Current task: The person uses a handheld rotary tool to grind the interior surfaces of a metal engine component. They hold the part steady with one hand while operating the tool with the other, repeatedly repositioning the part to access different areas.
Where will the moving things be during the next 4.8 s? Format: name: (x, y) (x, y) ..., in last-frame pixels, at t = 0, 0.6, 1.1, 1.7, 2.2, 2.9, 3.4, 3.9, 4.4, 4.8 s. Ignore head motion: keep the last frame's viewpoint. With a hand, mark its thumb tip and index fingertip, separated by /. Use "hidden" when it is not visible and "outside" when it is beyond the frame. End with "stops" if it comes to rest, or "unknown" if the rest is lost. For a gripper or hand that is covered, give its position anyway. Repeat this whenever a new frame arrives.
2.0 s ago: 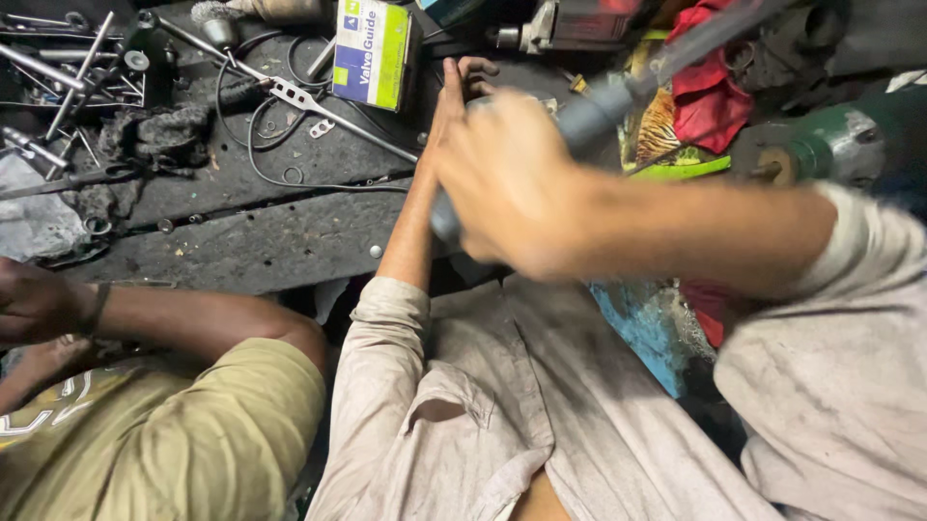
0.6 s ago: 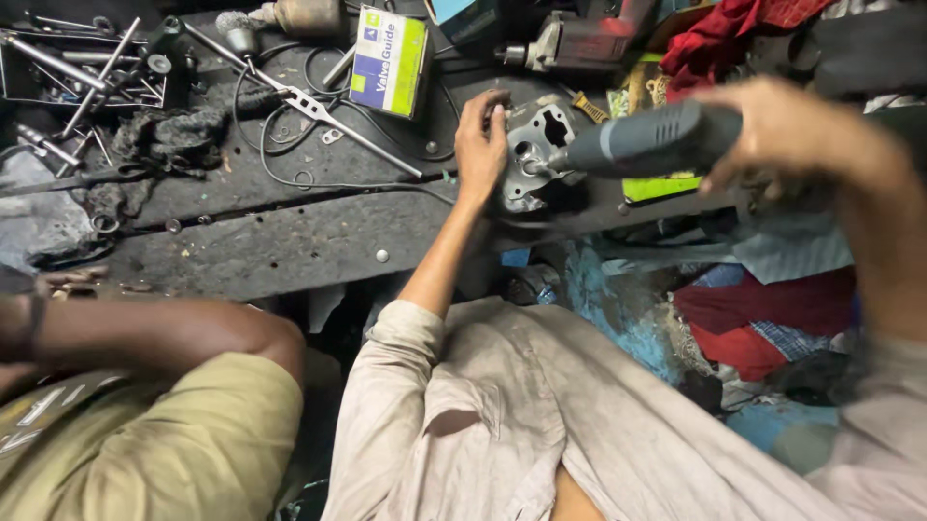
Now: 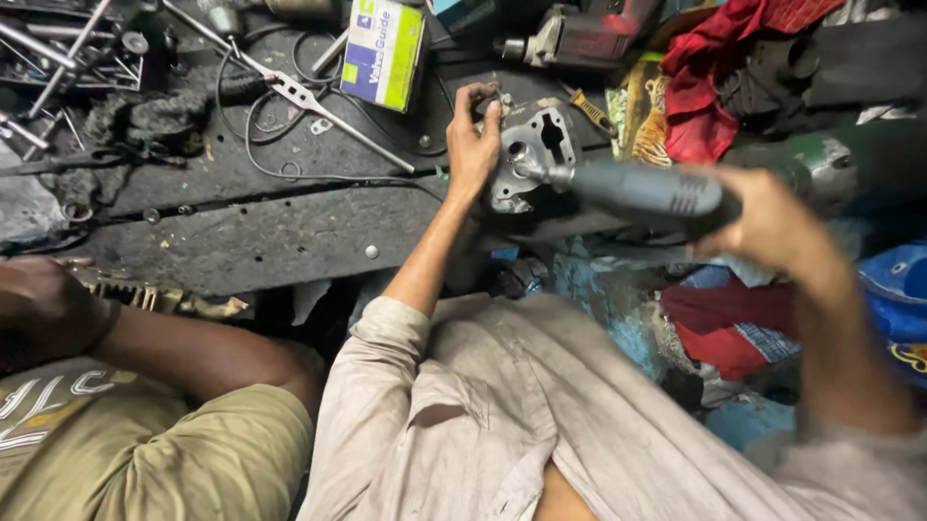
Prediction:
gray electric drill: (637, 190) (622, 253) (617, 182) (530, 101) (583, 208) (636, 239) (639, 180) (593, 239) (648, 247) (639, 180)
silver engine cylinder head: (529, 153) (516, 160) (530, 164) (529, 171) (526, 156) (505, 141) (529, 161) (528, 152) (519, 157) (526, 159)
left hand: (494, 101)/(486, 89) (464, 147)/(450, 104) (489, 101)/(487, 86) (482, 99)/(477, 84) (494, 103)/(484, 86) (467, 165)/(450, 159) (521, 113)/(518, 86) (515, 108)/(518, 79) (483, 125)/(478, 102) (502, 116)/(505, 93)
right hand: (691, 252)/(681, 176) (640, 320)/(649, 283) (665, 231)/(639, 146) (573, 101)/(560, 69) (644, 250)/(603, 170) (648, 305)/(659, 268) (691, 233)/(680, 171) (627, 298)/(637, 223) (649, 315)/(663, 271) (683, 248)/(670, 183)

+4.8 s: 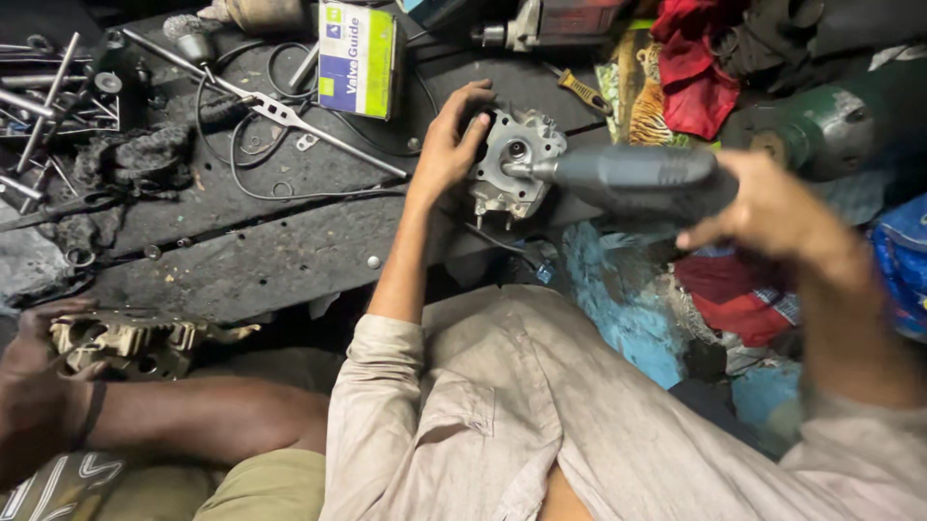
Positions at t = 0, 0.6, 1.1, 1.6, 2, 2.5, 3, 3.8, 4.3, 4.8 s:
gray electric drill: (634, 177) (611, 213) (613, 247) (635, 226) (579, 105) (578, 248) (644, 247) (533, 187) (620, 232) (622, 214)
silver engine cylinder head: (516, 162) (509, 159) (496, 164) (503, 170) (505, 174) (504, 176) (502, 162) (502, 174) (502, 167) (509, 171)
left hand: (487, 120)/(487, 96) (484, 123)/(467, 64) (468, 120)/(473, 92) (465, 141)/(470, 112) (469, 137)/(461, 113) (467, 144)/(457, 126) (456, 148)/(451, 130) (476, 138)/(456, 133) (451, 148)/(431, 143) (475, 146)/(457, 135)
right hand: (686, 244)/(668, 177) (667, 269)/(646, 188) (618, 310)/(630, 250) (674, 295)/(665, 213) (677, 128)/(655, 97) (654, 294)/(612, 212) (664, 324)/(668, 255) (599, 192)/(587, 155) (657, 306)/(655, 215) (685, 279)/(666, 187)

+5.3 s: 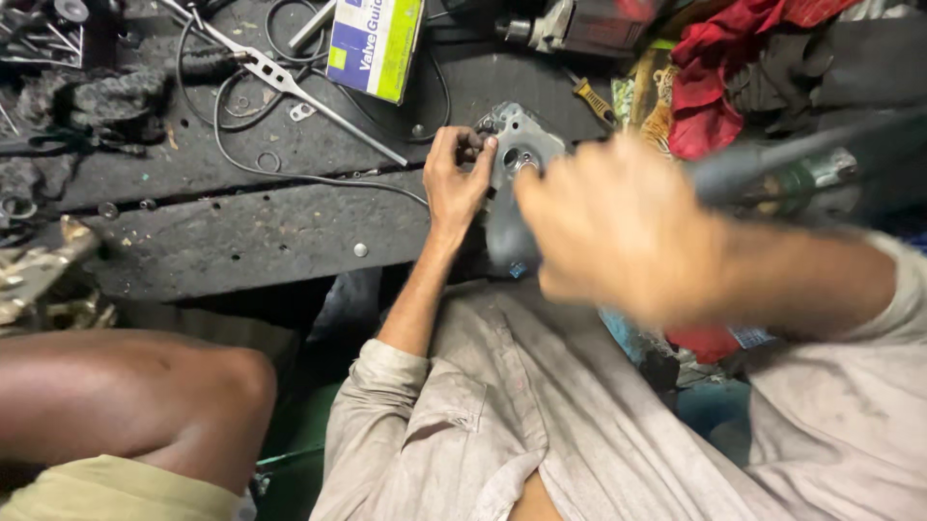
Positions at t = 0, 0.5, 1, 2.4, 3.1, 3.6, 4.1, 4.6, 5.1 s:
gray electric drill: (511, 229) (630, 255) (682, 275) (671, 83) (570, 245) (629, 219) (581, 258) (630, 260) (660, 138)
silver engine cylinder head: (519, 148) (521, 161) (509, 171) (547, 152) (553, 139) (549, 127) (548, 126) (538, 135) (533, 144)
left hand: (494, 139)/(475, 141) (483, 149)/(470, 137) (549, 125)/(517, 101) (505, 205)/(512, 105) (506, 197)/(511, 95) (531, 192)/(508, 103) (522, 193)/(496, 101) (495, 196)/(495, 93) (481, 197)/(502, 92)
right hand: (546, 249)/(535, 172) (633, 328)/(641, 280) (664, 341)/(674, 312) (763, 136)/(735, 103) (622, 308)/(609, 224) (663, 283)/(672, 201) (601, 322)/(635, 243) (636, 330)/(652, 274) (728, 205)/(720, 161)

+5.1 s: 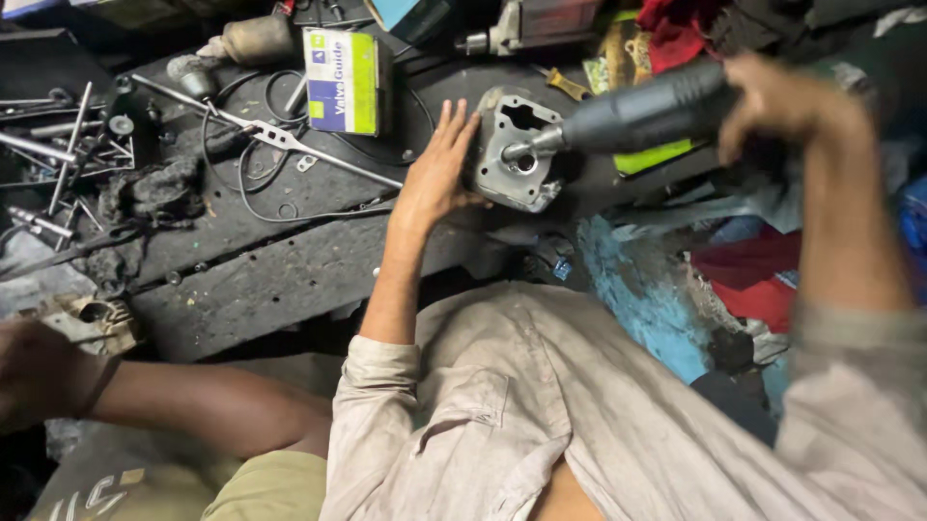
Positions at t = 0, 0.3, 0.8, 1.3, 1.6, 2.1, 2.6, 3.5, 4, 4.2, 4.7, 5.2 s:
gray electric drill: (645, 113) (560, 91) (550, 233) (646, 121) (550, 41) (522, 220) (646, 135) (529, 213) (631, 164) (598, 197) (591, 208) (659, 199)
silver engine cylinder head: (517, 151) (521, 156) (521, 134) (517, 141) (516, 143) (519, 128) (518, 139) (510, 128) (513, 133) (513, 131) (511, 111) (521, 124)
left hand: (481, 211)/(475, 111) (481, 205)/(478, 111) (483, 196)/(475, 106) (480, 202)/(475, 105) (475, 197)/(469, 105) (480, 193)/(475, 103) (484, 199)/(480, 104) (480, 196)/(468, 101) (516, 202)/(465, 127) (526, 196)/(459, 136) (521, 185)/(463, 137) (482, 106)/(460, 72)
right hand: (734, 160)/(713, 119) (641, 108)/(629, 87) (607, 290)/(582, 192) (706, 168)/(674, 124) (604, 132)/(600, 92) (569, 272)/(539, 184) (704, 184)/(681, 136) (594, 248)/(556, 170) (668, 221)/(648, 138) (671, 238)/(646, 158) (617, 273)/(634, 197) (684, 269)/(684, 229)

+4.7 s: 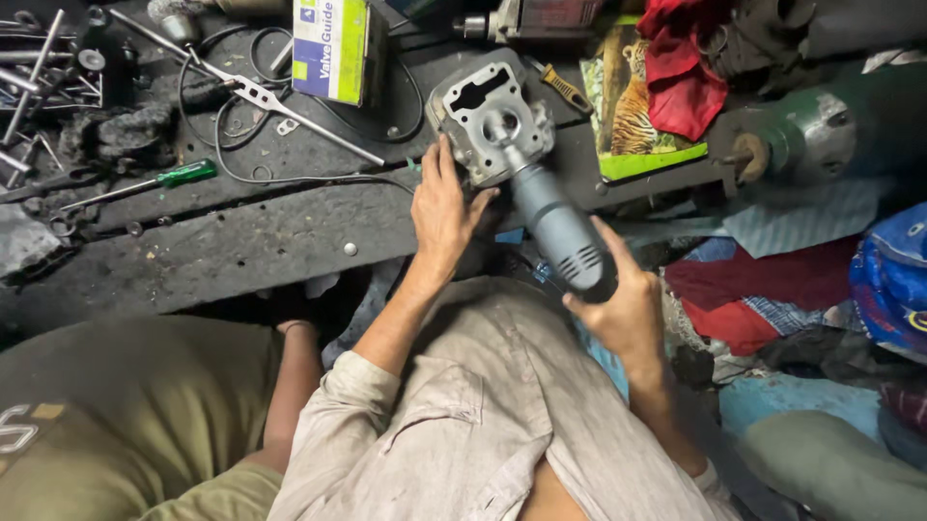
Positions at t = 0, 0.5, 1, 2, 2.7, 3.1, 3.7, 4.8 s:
gray electric drill: (558, 229) (625, 227) (639, 125) (619, 258) (565, 138) (563, 250) (656, 229) (521, 221)
silver engine cylinder head: (492, 119) (501, 134) (505, 142) (480, 154) (486, 161) (485, 159) (485, 151) (486, 145)
left hand: (495, 195)/(441, 139) (463, 111)/(444, 73) (493, 99)/(495, 60) (431, 120)/(430, 105) (433, 105)/(439, 95) (437, 108)/(440, 100) (429, 106)/(438, 105) (439, 110)/(446, 108)
right hand: (575, 296)/(599, 222) (640, 299)/(645, 260) (706, 188)/(689, 139) (627, 325)/(633, 293) (644, 159)/(583, 118) (623, 320)/(617, 233) (668, 300)/(685, 245) (589, 271)/(550, 177)

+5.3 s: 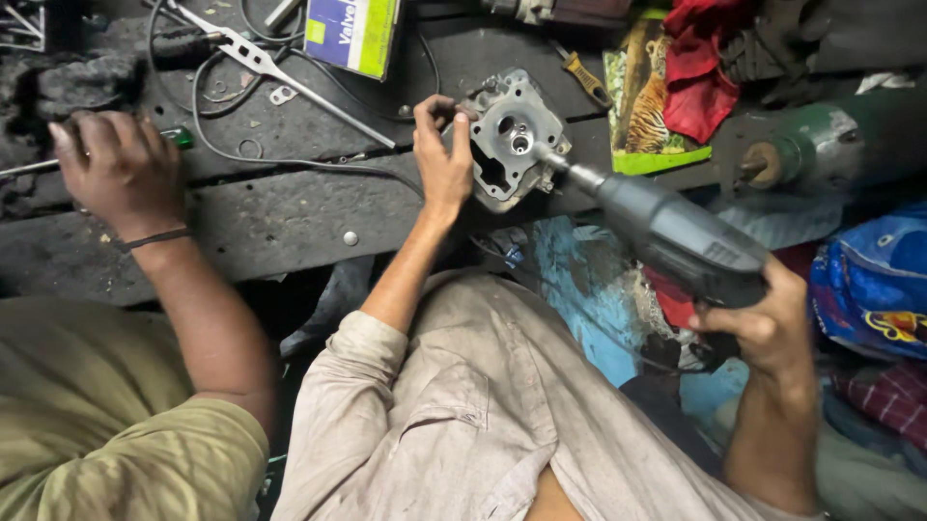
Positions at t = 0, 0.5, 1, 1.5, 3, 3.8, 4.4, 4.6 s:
gray electric drill: (674, 236) (631, 104) (614, 145) (687, 296) (524, 330) (520, 323) stops
silver engine cylinder head: (513, 142) (523, 152) (516, 150) (522, 147) (505, 175) (506, 176) (497, 174) (493, 172)
left hand: (461, 114)/(452, 104) (480, 116)/(459, 102) (471, 109)/(452, 106) (515, 184)/(496, 116) (505, 148)/(483, 131) (508, 151)/(482, 139) (502, 147)/(479, 132) (494, 144)/(473, 127)
right hand: (707, 311)/(711, 250) (700, 154)/(635, 77) (702, 161)/(618, 97) (673, 351)/(681, 328) (524, 361)/(554, 330) (529, 346)/(552, 322) (514, 361)/(541, 326) (517, 366)/(531, 336)

